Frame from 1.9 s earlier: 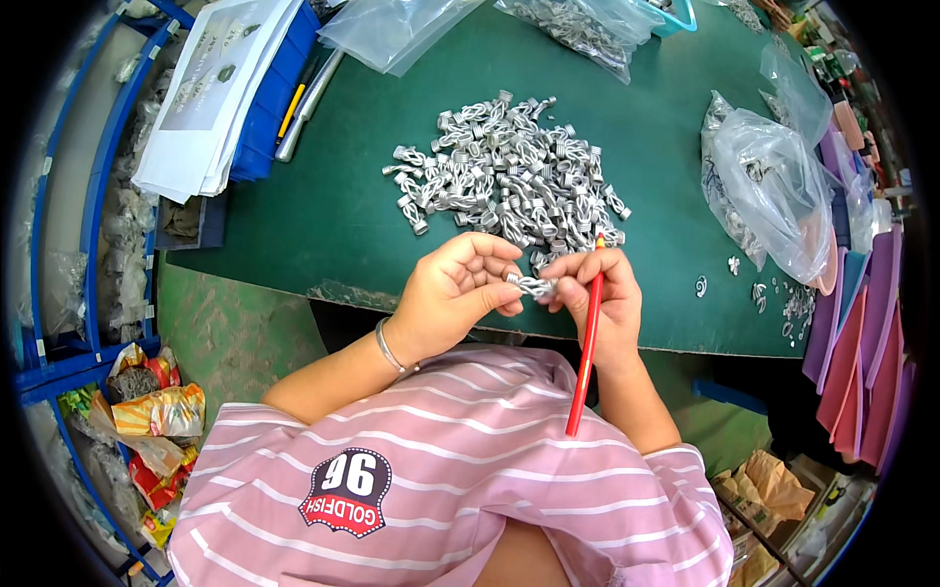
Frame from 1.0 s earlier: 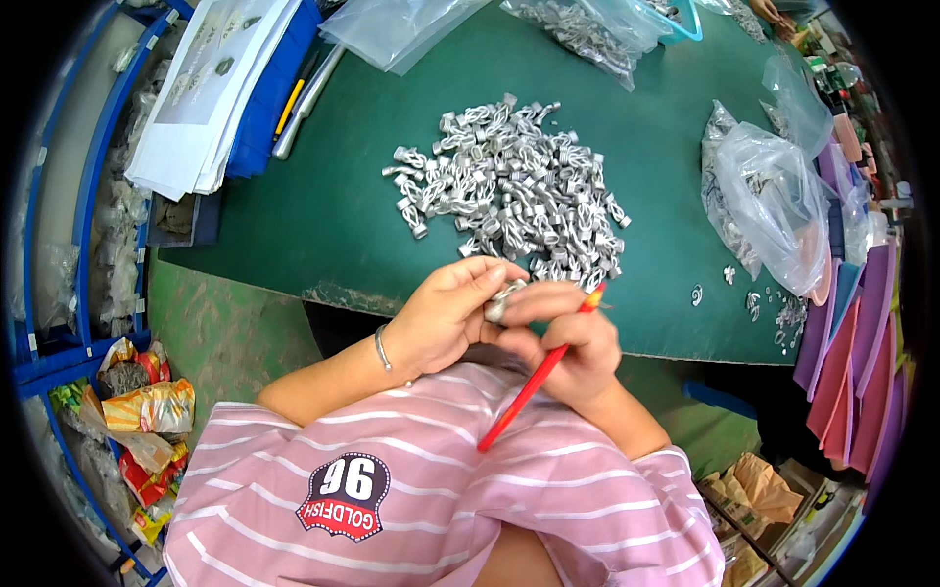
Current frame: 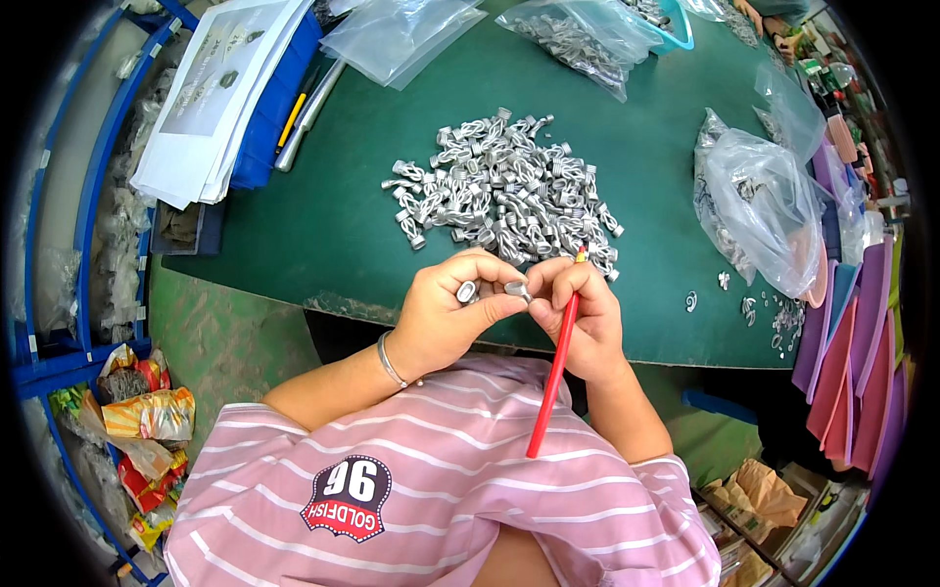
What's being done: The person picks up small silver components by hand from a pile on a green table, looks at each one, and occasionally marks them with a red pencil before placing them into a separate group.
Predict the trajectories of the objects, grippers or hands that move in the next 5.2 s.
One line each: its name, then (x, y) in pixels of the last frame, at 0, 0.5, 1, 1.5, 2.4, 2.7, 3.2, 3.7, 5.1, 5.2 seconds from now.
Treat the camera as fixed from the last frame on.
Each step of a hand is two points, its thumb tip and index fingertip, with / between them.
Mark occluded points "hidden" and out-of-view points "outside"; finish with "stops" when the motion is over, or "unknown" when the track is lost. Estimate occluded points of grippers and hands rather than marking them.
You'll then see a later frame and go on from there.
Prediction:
red pencil: (557, 362) (559, 353) (570, 291) (579, 363) (559, 359) (545, 382) (573, 293) (599, 364) (590, 337) (600, 363)
small silver component: (519, 291) (535, 290) (479, 287) (495, 286) (491, 290) (488, 282) (473, 275) (484, 288) hidden hidden
small silver component: hidden hidden hidden (536, 293) (539, 294) (514, 295) (479, 312) (492, 298) hidden hidden
small silver component: hidden hidden hidden hidden hidden hidden (584, 232) (533, 298) hidden hidden
left hand: (520, 302)/(520, 279) (512, 295)/(522, 281) (508, 294)/(507, 282) (524, 306)/(524, 282) (516, 303)/(527, 280) (511, 290)/(524, 271) (504, 285)/(506, 271) (521, 310)/(521, 282) (461, 341)/(462, 334) (458, 368)/(461, 357)
right hand: (532, 306)/(559, 305) (534, 308)/(590, 296) (587, 253)/(606, 257) (562, 291)/(581, 293) (542, 314)/(601, 304) (530, 322)/(576, 328) (586, 241)/(605, 255) (561, 298)/(587, 296) (611, 293)/(629, 307) (609, 302)/(631, 315)

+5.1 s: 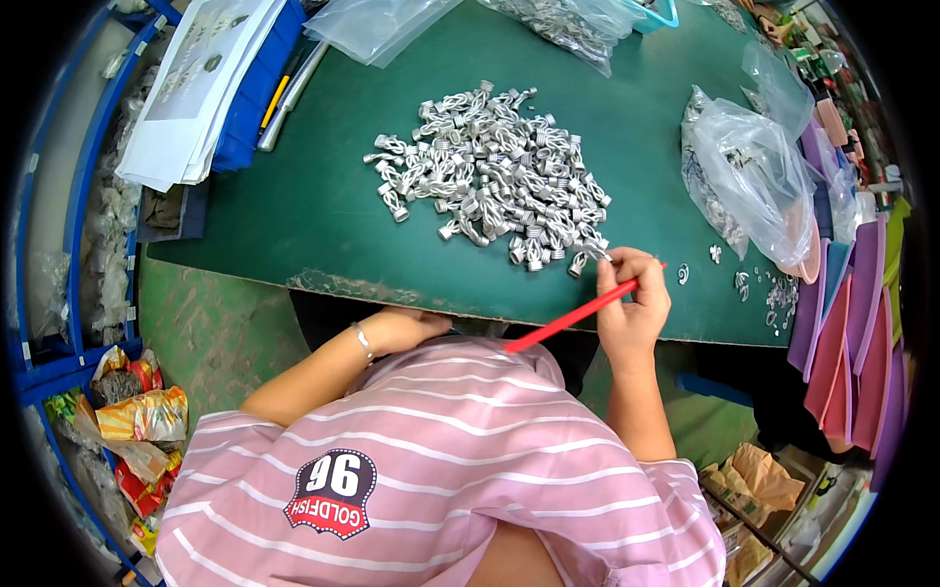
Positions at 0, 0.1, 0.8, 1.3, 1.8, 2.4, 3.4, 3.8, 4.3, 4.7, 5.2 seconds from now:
red pencil: (580, 311) (592, 338) (553, 355) (549, 286) (549, 332) (557, 341) (564, 348) (547, 357) (534, 314) (541, 311) (541, 338)
small silver component: (589, 255) (585, 263) (521, 291) (466, 274) (473, 274) (482, 275) (488, 281) (488, 268) (462, 262) (464, 265) (476, 285)
small silver component: hidden hidden hidden hidden (528, 265) (534, 277) (533, 286) (527, 284) hidden hidden hidden
small silver component: hidden hidden hidden hidden hidden hidden hidden hidden (539, 253) (548, 248) (522, 290)
left hand: (448, 322)/(450, 315) (445, 349)/(449, 337) (502, 304)/(511, 274) (498, 279)/(493, 279) (513, 270)/(519, 257) (511, 291)/(515, 264) (523, 290)/(526, 268) (508, 273)/(524, 264) (498, 270)/(497, 264) (502, 278)/(503, 265) (517, 299)/(520, 272)
right hand: (601, 266)/(619, 279) (599, 274)/(622, 287) (536, 301)/(573, 299) (569, 249)/(587, 253) (544, 277)/(579, 290) (541, 296)/(582, 288) (544, 292)/(579, 291) (540, 300)/(588, 305) (543, 277)/(563, 277) (550, 268)/(570, 275) (529, 296)/(564, 299)

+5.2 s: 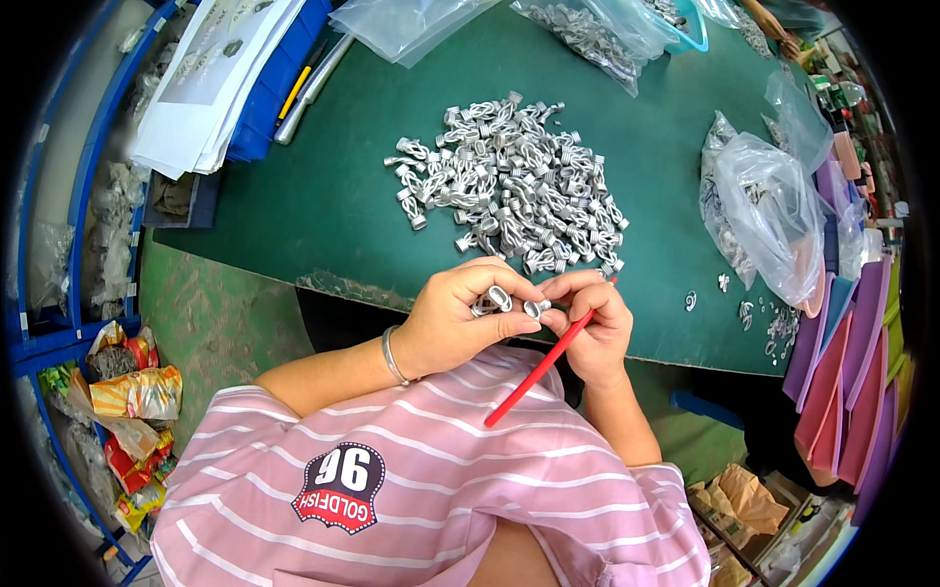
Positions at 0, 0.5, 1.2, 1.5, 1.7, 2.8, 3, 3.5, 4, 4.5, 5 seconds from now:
red pencil: (551, 357) (553, 386) (561, 316) (606, 364) (586, 368) (793, 54) (781, 164) (601, 310) (583, 341) (580, 356) (571, 357)
small silver component: hidden hidden (567, 262) (557, 289) (538, 303) hidden hidden hidden hidden hidden hidden
small silver component: hidden hidden hidden hidden hidden (600, 275) (600, 275) (589, 291) (567, 306) (538, 319) (540, 301)
left hand: (531, 318)/(536, 292) (512, 289)/(532, 287) (431, 287)/(445, 290) (429, 355)/(433, 350) (459, 344)/(461, 327) (473, 287)/(476, 274) (470, 290)/(473, 280) (515, 316)/(522, 303) (533, 320)/(538, 303) (527, 330)/(531, 311) (516, 298)/(529, 289)
right hand: (542, 315)/(576, 320) (539, 329)/(586, 332) (575, 265)/(596, 280) (580, 289)/(604, 295) (556, 301)/(586, 299) (746, 30)/(734, 29) (734, 109)/(700, 101) (599, 289)/(619, 286) (566, 311)/(600, 316) (556, 309)/(581, 305) (543, 320)/(595, 315)

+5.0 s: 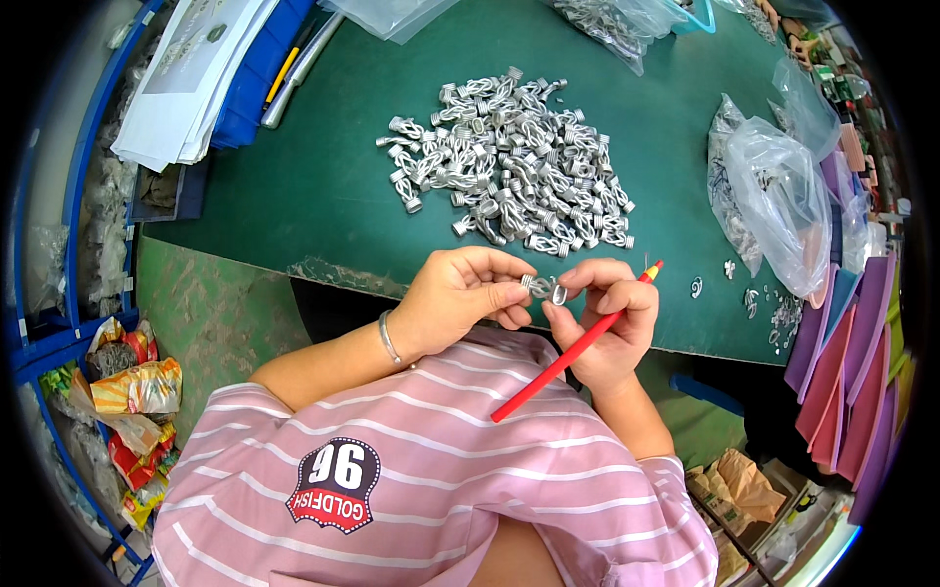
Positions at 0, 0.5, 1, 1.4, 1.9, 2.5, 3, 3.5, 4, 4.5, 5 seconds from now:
red pencil: (576, 348) (565, 294) (551, 308) (569, 350) (564, 342) (575, 294) (567, 346) (562, 343) (582, 281) (571, 353) (563, 336)
small silver component: (543, 289) (480, 265) (477, 269) (486, 286) (487, 274) (486, 270) (492, 282) (491, 274) (483, 272) (493, 293) (488, 273)
small silver component: hidden (548, 248) (540, 265) (534, 294) (545, 287) hidden hidden hidden hidden hidden hidden
small silver component: hidden hidden hidden hidden hidden (567, 239) (538, 291) (542, 289) hidden hidden hidden
small silver component: hidden hidden hidden hidden hidden hidden hidden hidden (585, 239) (543, 296) (546, 284)
left hand: (518, 284)/(531, 275) (511, 269)/(501, 271) (512, 280)/(510, 258) (526, 310)/(526, 286) (520, 288)/(529, 274) (515, 281)/(515, 277) (530, 299)/(531, 274) (519, 280)/(532, 273) (517, 285)/(512, 283) (532, 311)/(528, 288) (521, 287)/(529, 270)
right hand: (546, 308)/(602, 304) (565, 260)/(577, 264) (546, 282)/(569, 281) (549, 296)/(577, 294) (547, 303)/(594, 301) (577, 257)/(590, 259) (556, 298)/(584, 297) (545, 311)/(594, 316) (588, 251)/(612, 257) (552, 300)/(584, 299) (548, 304)/(600, 304)

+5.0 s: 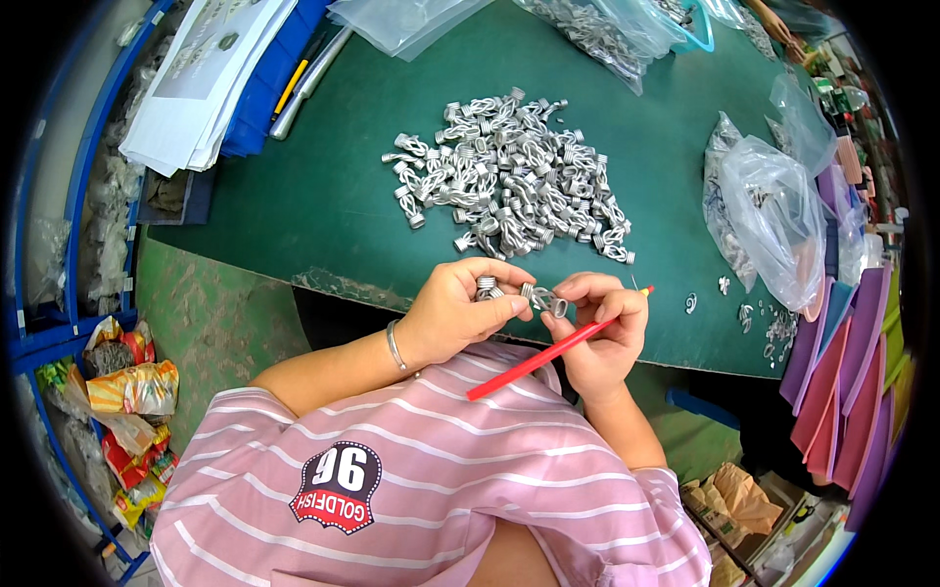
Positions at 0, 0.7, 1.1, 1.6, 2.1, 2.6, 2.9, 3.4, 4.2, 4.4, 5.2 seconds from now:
red pencil: (558, 349) (577, 311) (558, 346) (551, 379) (568, 273) (562, 385) (554, 394) (522, 407) (588, 330) (559, 334) (540, 385)
small silver component: (488, 288) (480, 278) (479, 297) (470, 311) (437, 350) hidden hidden hidden hidden hidden hidden
small silver component: hidden (560, 245) (532, 294) (498, 302) hidden hidden hidden hidden hidden hidden hidden
small silver component: hidden hidden hidden hidden (572, 229) (526, 326) (518, 343) (487, 329) (466, 325) (465, 314) (463, 344)
small silver component: hidden hidden hidden hidden hidden hidden hidden hidden (549, 287) (549, 287) (515, 339)
left hand: (519, 302)/(527, 286) (512, 286)/(516, 278) (523, 310)/(524, 286) (497, 278)/(518, 275) (455, 326)/(463, 327) (487, 380)/(501, 352) (496, 354)/(501, 337) (464, 307)/(495, 302) (485, 311)/(502, 280) (491, 317)/(501, 293) (504, 361)/(502, 337)
right hand: (545, 319)/(595, 319) (571, 258)/(596, 272) (544, 301)/(580, 302) (541, 307)/(577, 324) (578, 242)/(598, 247) (547, 335)/(583, 345) (540, 344)/(569, 348) (501, 366)/(537, 384) (582, 295)/(607, 308) (557, 311)/(584, 318) (525, 347)/(558, 348)

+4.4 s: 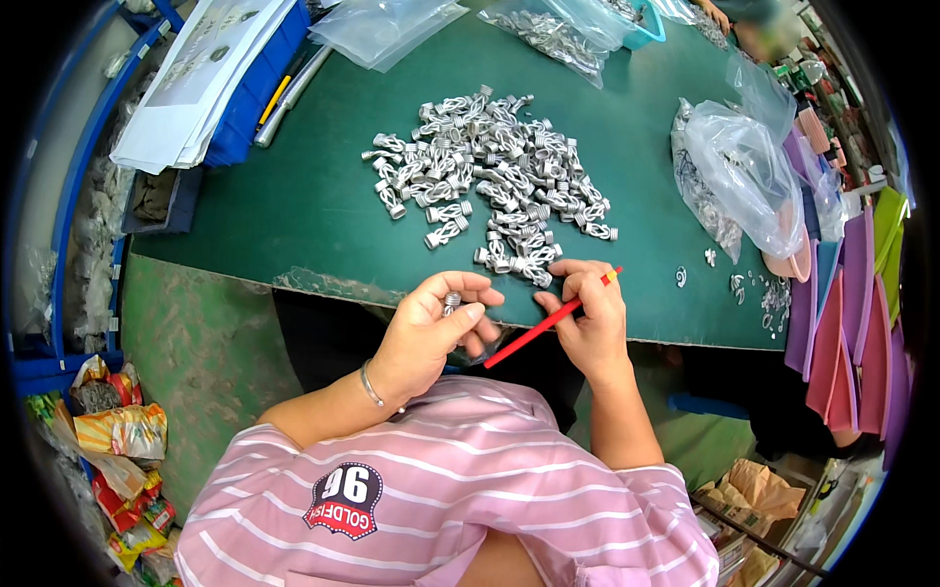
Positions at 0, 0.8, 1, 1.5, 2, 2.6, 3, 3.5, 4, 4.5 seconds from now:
red pencil: (551, 320) (538, 372) (535, 378) (523, 330) (554, 362) (522, 367) (519, 318) (536, 329) (536, 354) (524, 280)
small silver component: (451, 304) (451, 333) (445, 323) (435, 302) (442, 310) (443, 316) (433, 367) hidden hidden hidden
small silver component: (535, 273) (506, 326) (506, 323) hidden hidden hidden hidden hidden hidden hidden
small silver component: hidden (494, 259) (494, 259) (494, 259) (498, 305) (493, 314) hidden hidden hidden hidden
small silver component: hidden hidden hidden hidden (493, 259) (493, 259) (494, 260) (515, 269) (505, 306) (434, 284)
left hand: (478, 304)/(486, 280) (497, 348)/(492, 320) (482, 332)/(488, 310) (453, 303)/(459, 290) (480, 319)/(480, 291) (469, 318)/(483, 297) (445, 340)/(460, 336) (462, 366)/(465, 367) (490, 321)/(497, 296) (462, 285)/(464, 281)
right hand: (545, 298)/(575, 298) (517, 332)/(552, 329) (513, 341)/(563, 334) (510, 290)/(541, 300) (525, 304)/(552, 300) (500, 338)/(554, 325) (519, 281)/(538, 287) (529, 290)/(551, 295) (515, 324)/(558, 327) (518, 245)/(548, 251)

